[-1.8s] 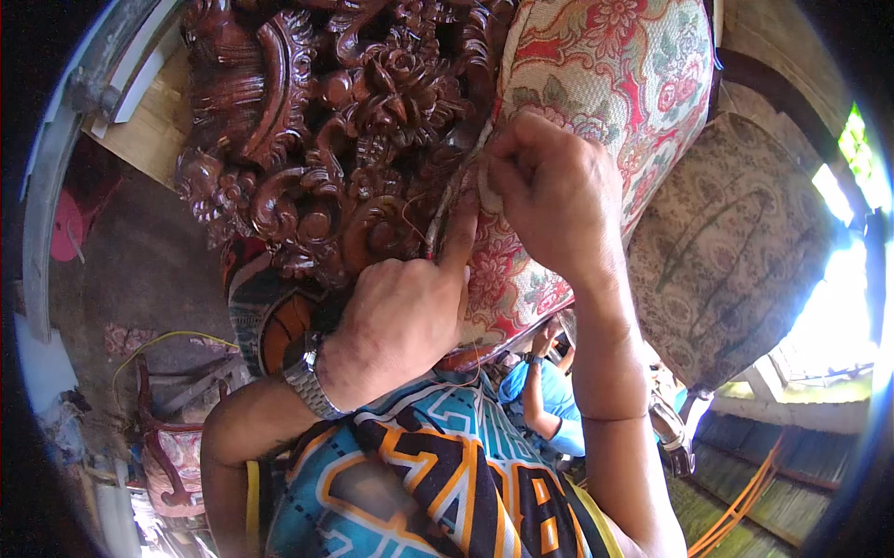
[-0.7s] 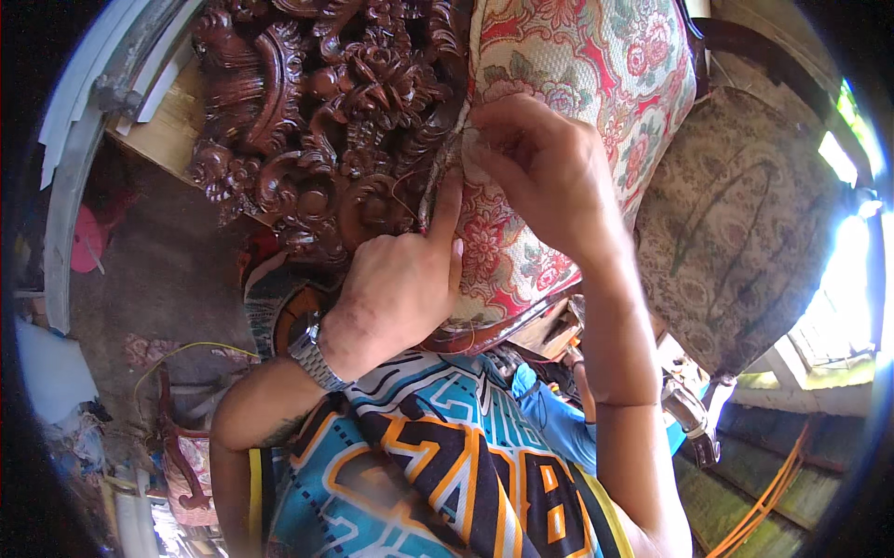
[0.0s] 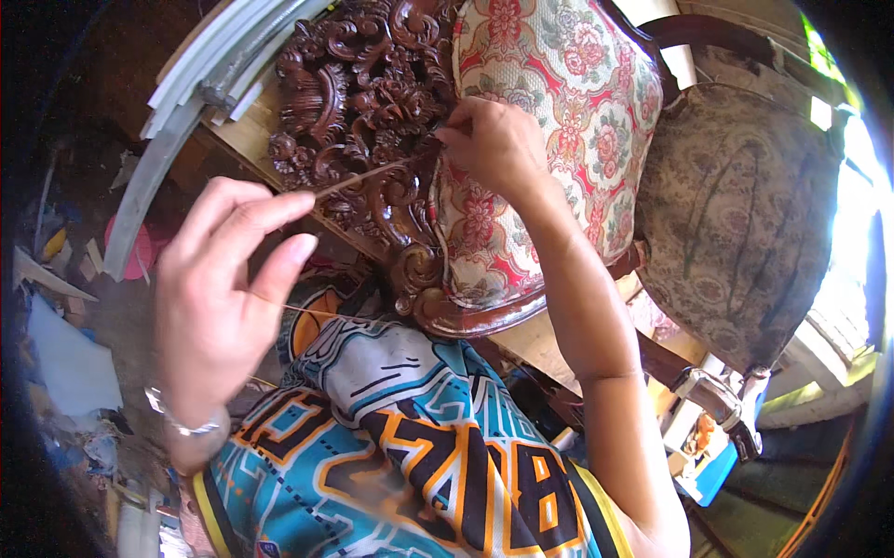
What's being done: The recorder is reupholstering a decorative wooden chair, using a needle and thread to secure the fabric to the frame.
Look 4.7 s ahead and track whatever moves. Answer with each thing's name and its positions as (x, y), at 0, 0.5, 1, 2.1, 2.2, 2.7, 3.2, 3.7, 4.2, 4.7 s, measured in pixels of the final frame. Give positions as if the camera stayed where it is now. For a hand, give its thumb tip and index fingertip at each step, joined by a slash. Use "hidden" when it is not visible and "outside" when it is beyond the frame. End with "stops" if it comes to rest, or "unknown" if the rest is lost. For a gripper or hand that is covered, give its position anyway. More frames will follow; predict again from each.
long brown thread: (360, 177) (251, 345) (115, 32) (559, 432) (543, 416) (406, 190) (417, 206) (421, 247) (418, 268) (372, 346)
right hand: (451, 132)/(460, 130) (495, 161)/(507, 144) (447, 172)/(451, 158) outside (643, 509)/(637, 504) (454, 172)/(504, 146) (461, 159)/(494, 127) (464, 166)/(485, 124) (560, 168)/(546, 175) (641, 259)/(629, 265)

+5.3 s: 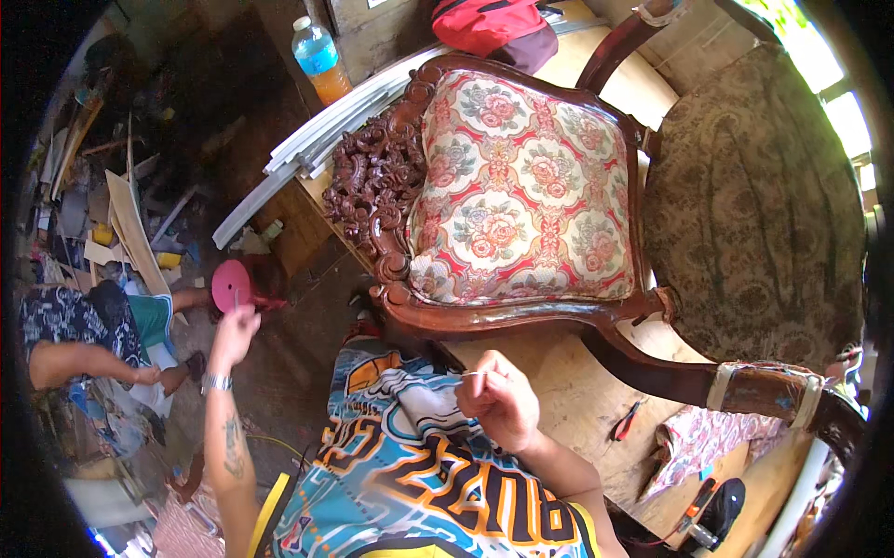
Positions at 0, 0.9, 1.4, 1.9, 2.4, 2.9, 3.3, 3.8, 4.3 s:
sewing needle: (472, 372) (478, 169) (440, 191) (445, 196) (440, 194) (436, 192) (432, 191) hidden hidden
long brown thread: (319, 251) (406, 200) hidden hidden hidden hidden (380, 233) (309, 207) (267, 158)
left hand: (256, 317)/(250, 309) (403, 204)/(412, 217) (397, 225)/(397, 237) (400, 234)/(398, 239) (400, 234)/(396, 238) (400, 234)/(399, 239) (348, 242)/(348, 250) (123, 248)/(122, 259) (127, 142)/(153, 133)
right hand: (488, 373)/(474, 390) (475, 173)/(481, 177) (444, 191)/(447, 190) (450, 193)/(450, 190) (451, 194)/(456, 192) (446, 198)/(455, 200) (429, 195)/(442, 191) (435, 205)/(447, 200) (425, 220)/(431, 214)

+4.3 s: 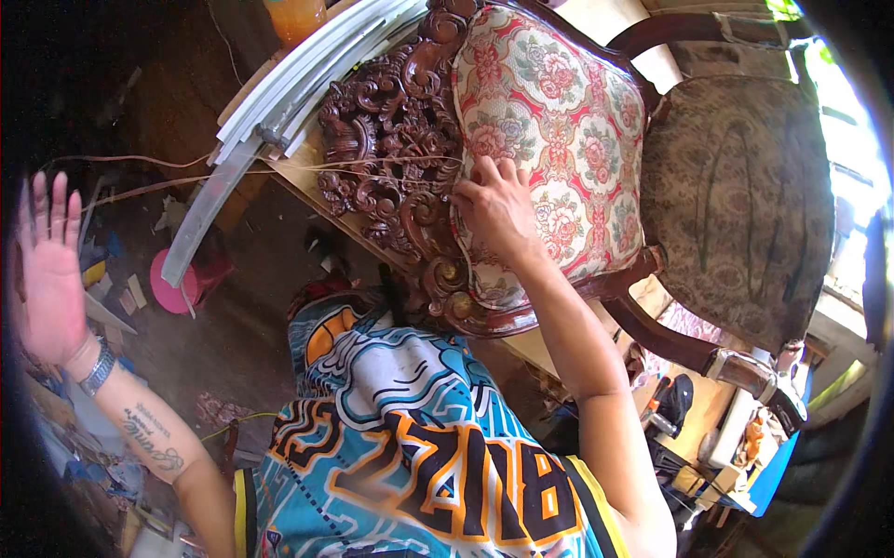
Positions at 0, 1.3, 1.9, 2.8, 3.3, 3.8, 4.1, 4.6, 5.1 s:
sewing needle: hidden hidden hidden hidden (608, 138) (520, 132) (517, 151) (512, 185) (463, 176)
long brown thread: (237, 167) (615, 256) (537, 233) (449, 212) (414, 302) (413, 293) (387, 291) (455, 209) (455, 202)
right hand: (457, 200)/(462, 191) (681, 302)/(667, 316) (624, 226)/(590, 213) (802, 423)/(788, 433) (618, 145)/(617, 151) (530, 130)/(520, 135) (609, 163)/(600, 161) (512, 188)/(517, 181) (472, 172)/(479, 167)

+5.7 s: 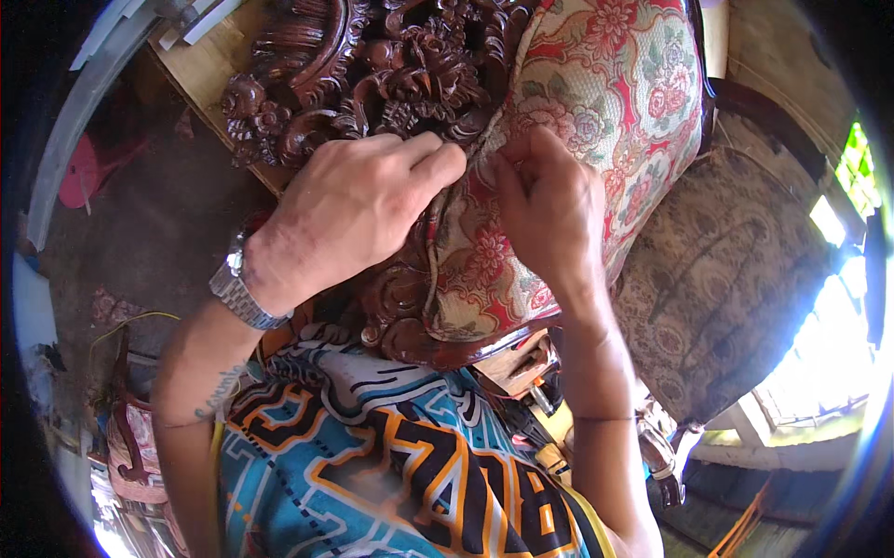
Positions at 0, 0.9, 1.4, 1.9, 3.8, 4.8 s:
long brown thread: (472, 148) (449, 158) (442, 165) (436, 167) (159, 4) (536, 443)
left hand: (423, 185)/(427, 173) (404, 177)/(409, 171) (409, 176)/(407, 169) (405, 162)/(405, 154) unknown
right hand: (493, 160)/(507, 160) (492, 156)/(504, 161) (483, 155)/(485, 145) (488, 169)/(499, 144) (511, 152)/(524, 133) (562, 406)/(547, 408)

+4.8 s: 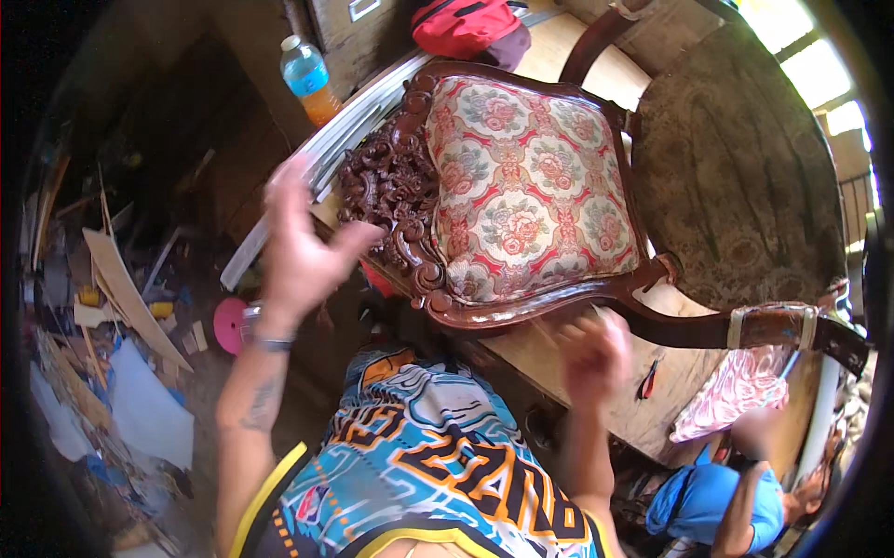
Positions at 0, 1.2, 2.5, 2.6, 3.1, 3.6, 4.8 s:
long brown thread: (538, 324) (449, 274) (422, 329) (422, 329) (417, 325) (415, 324) (418, 331)
left hand: (374, 240)/(328, 171) (435, 279)/(449, 273) (460, 280)/(471, 256) (461, 279)/(471, 256) (459, 275)/(467, 248) (459, 278)/(467, 249) (463, 284)/(466, 248)
right hand: (600, 328)/(596, 345) (607, 250)/(606, 267) (457, 211)/(460, 209) (458, 212)/(461, 208) (457, 211)/(459, 206) (455, 212)/(457, 207) (459, 213)/(464, 211)

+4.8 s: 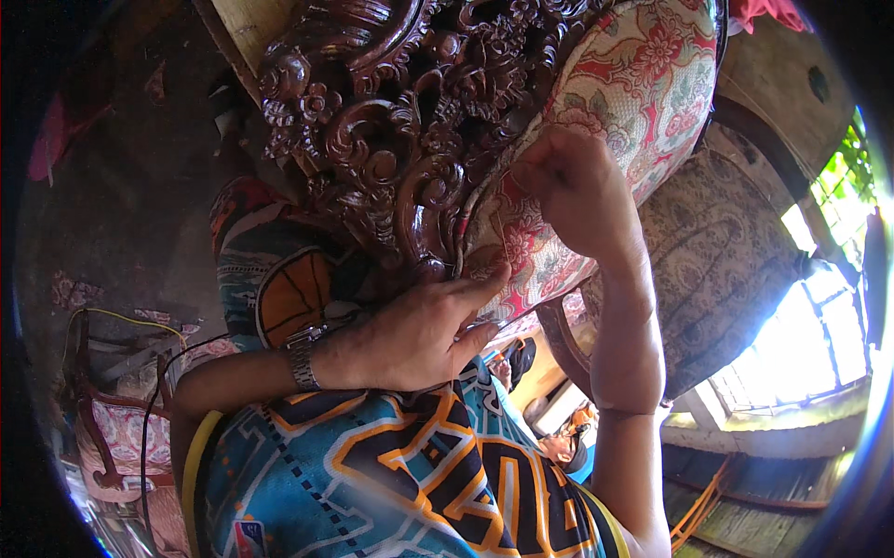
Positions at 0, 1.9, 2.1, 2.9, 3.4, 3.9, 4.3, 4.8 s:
sewing needle: hidden hidden hidden hidden hidden hidden (538, 160) (495, 157)
long brown thread: (426, 400) hidden hidden (545, 364) (496, 335) (422, 291) (418, 311) (406, 309)
right hand: (522, 166)/(530, 168) (460, 157)/(461, 144) (447, 157)/(446, 150) (558, 385)/(546, 386) (462, 408)/(460, 408) (603, 269)/(586, 269) (533, 171)/(533, 159) (495, 175)/(513, 176)

